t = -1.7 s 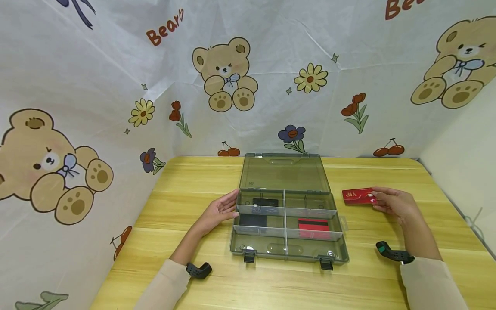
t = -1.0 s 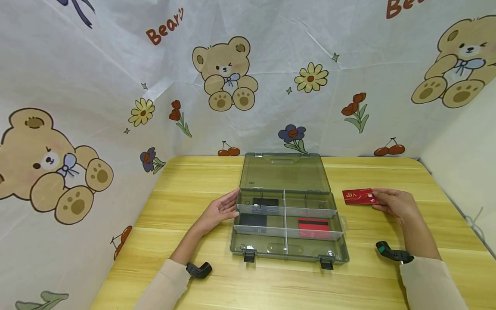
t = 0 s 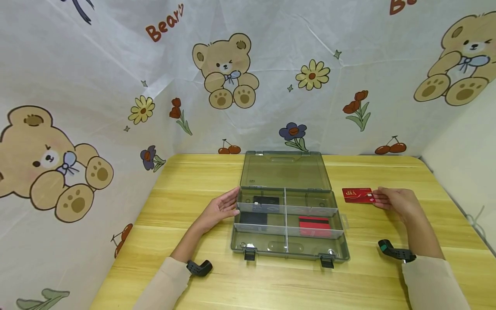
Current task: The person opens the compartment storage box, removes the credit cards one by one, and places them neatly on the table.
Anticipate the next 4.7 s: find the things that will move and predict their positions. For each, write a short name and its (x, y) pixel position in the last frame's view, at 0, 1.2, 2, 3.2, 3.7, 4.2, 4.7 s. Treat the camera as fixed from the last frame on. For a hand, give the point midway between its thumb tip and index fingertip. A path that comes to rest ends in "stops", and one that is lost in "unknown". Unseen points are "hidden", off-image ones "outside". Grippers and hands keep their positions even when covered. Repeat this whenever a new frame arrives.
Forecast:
right hand: (382, 189) (384, 189) (382, 183) (362, 174) (351, 181) (343, 195) (334, 209)

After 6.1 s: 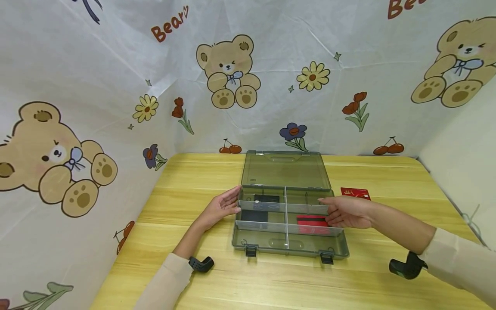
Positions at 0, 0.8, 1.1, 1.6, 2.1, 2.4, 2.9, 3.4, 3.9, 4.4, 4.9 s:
red card with black stripe: (313, 225) (306, 224) (305, 224) (303, 224) stops
right hand: (328, 209) (327, 209) (326, 210) (324, 210) (323, 210) (323, 210) (322, 209) (322, 209) (319, 211) (318, 214) (318, 214)

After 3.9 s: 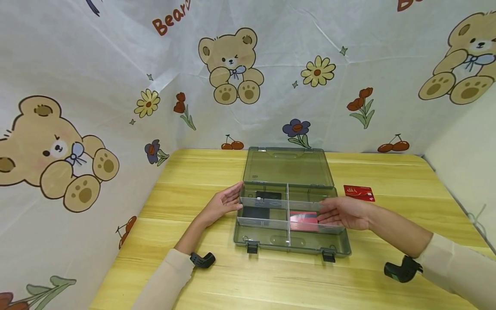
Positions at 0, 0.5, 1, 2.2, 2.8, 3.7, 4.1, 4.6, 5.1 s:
red card with black stripe: (305, 221) (304, 220) (304, 219) (304, 217) (304, 215) (314, 207) (322, 202) (333, 191) (342, 186)
right hand: (322, 209) (320, 213) (321, 213) (317, 213) (315, 210) (330, 199) (339, 194) (350, 185) (361, 180)

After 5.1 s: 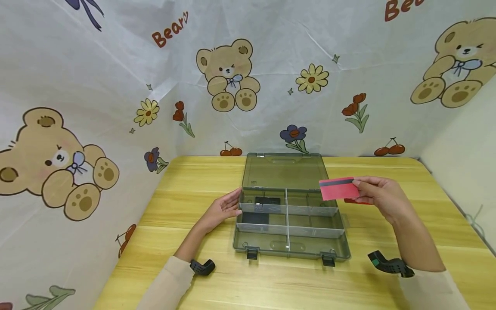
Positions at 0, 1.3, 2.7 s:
red card with black stripe: (339, 189) (363, 179) (380, 181)
right hand: (356, 182) (385, 176) (402, 178)

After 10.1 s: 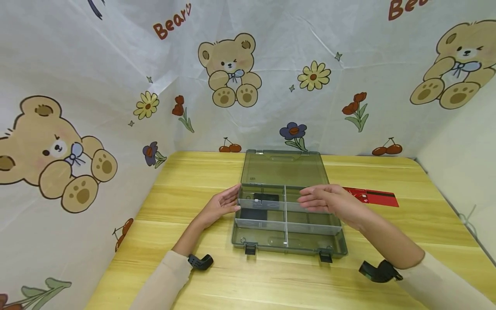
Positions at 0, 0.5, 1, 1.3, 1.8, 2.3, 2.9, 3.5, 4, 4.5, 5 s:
right hand: (308, 192) (294, 194) (286, 196) (281, 198) unknown

